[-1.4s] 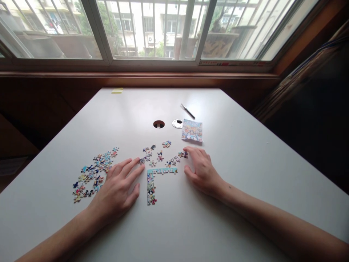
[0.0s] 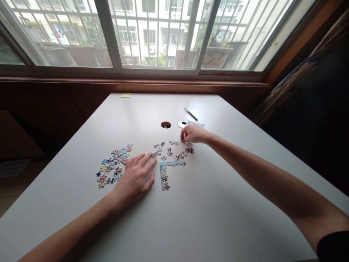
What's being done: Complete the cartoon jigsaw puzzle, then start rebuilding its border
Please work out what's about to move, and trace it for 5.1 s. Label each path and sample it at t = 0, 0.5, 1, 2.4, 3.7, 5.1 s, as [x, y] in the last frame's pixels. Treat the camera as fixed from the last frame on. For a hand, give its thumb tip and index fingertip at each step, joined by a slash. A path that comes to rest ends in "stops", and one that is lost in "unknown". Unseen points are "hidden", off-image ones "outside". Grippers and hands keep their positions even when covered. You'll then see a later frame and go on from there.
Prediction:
right hand: [185, 141]/[181, 140] [179, 139]/[174, 140] [183, 137]/[179, 138] [178, 144]/[174, 146] [167, 146]/[164, 147] [173, 152]/[169, 154]

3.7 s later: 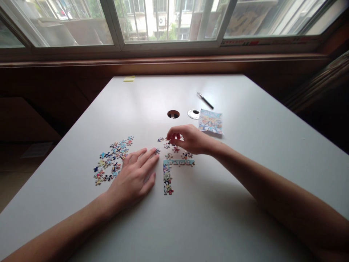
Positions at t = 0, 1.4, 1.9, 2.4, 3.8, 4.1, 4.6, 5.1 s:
multicolored jigsaw edge piece: [167, 146] [167, 146] [167, 146] [168, 147] [169, 157] [163, 167] [165, 170] [165, 179]
left hand: [152, 173]/[160, 157] [152, 173]/[160, 157] [152, 173]/[160, 157] [152, 173]/[160, 157] [152, 173]/[160, 158] [156, 179]/[162, 174] [159, 187]/[165, 189] [157, 197]/[165, 202]
right hand: [172, 141]/[169, 142] [179, 149]/[174, 150] [182, 146]/[177, 149] [172, 144]/[168, 151] [175, 157]/[173, 157] [170, 172]/[170, 168] [170, 174]/[172, 169] [170, 181]/[168, 180]

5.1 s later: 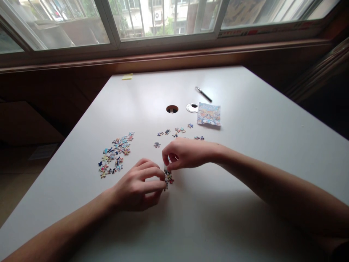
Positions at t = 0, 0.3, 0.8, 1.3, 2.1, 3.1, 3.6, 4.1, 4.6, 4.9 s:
multicolored jigsaw edge piece: [166, 170] [162, 167] [157, 161] [159, 164] [169, 185] stops
left hand: [159, 186]/[166, 190] [156, 174]/[164, 172] [151, 164]/[154, 161] [155, 168]/[160, 160] [164, 189]/[169, 189] [164, 188]/[169, 189] [162, 185]/[167, 178] [166, 188]/[171, 165] [164, 186]/[171, 164] [162, 177]/[168, 162]
right hand: [171, 171]/[169, 170] [165, 173]/[164, 174] [160, 168]/[162, 172] [155, 166]/[163, 175] [170, 166]/[177, 161] [170, 168]/[175, 162] [173, 154]/[180, 156] [205, 149]/[198, 148] [208, 140]/[203, 138] [203, 142]/[198, 139]

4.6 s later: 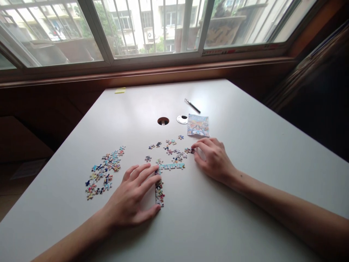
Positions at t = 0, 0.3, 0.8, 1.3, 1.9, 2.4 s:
left hand: [155, 204]/[161, 179] [152, 194]/[158, 177] [150, 188]/[158, 176] [150, 187]/[157, 177] [156, 195]/[162, 172] [159, 195]/[163, 168]
right hand: [197, 151]/[193, 149] [193, 154]/[187, 151] [192, 157]/[185, 153] [191, 157]/[186, 156] stops

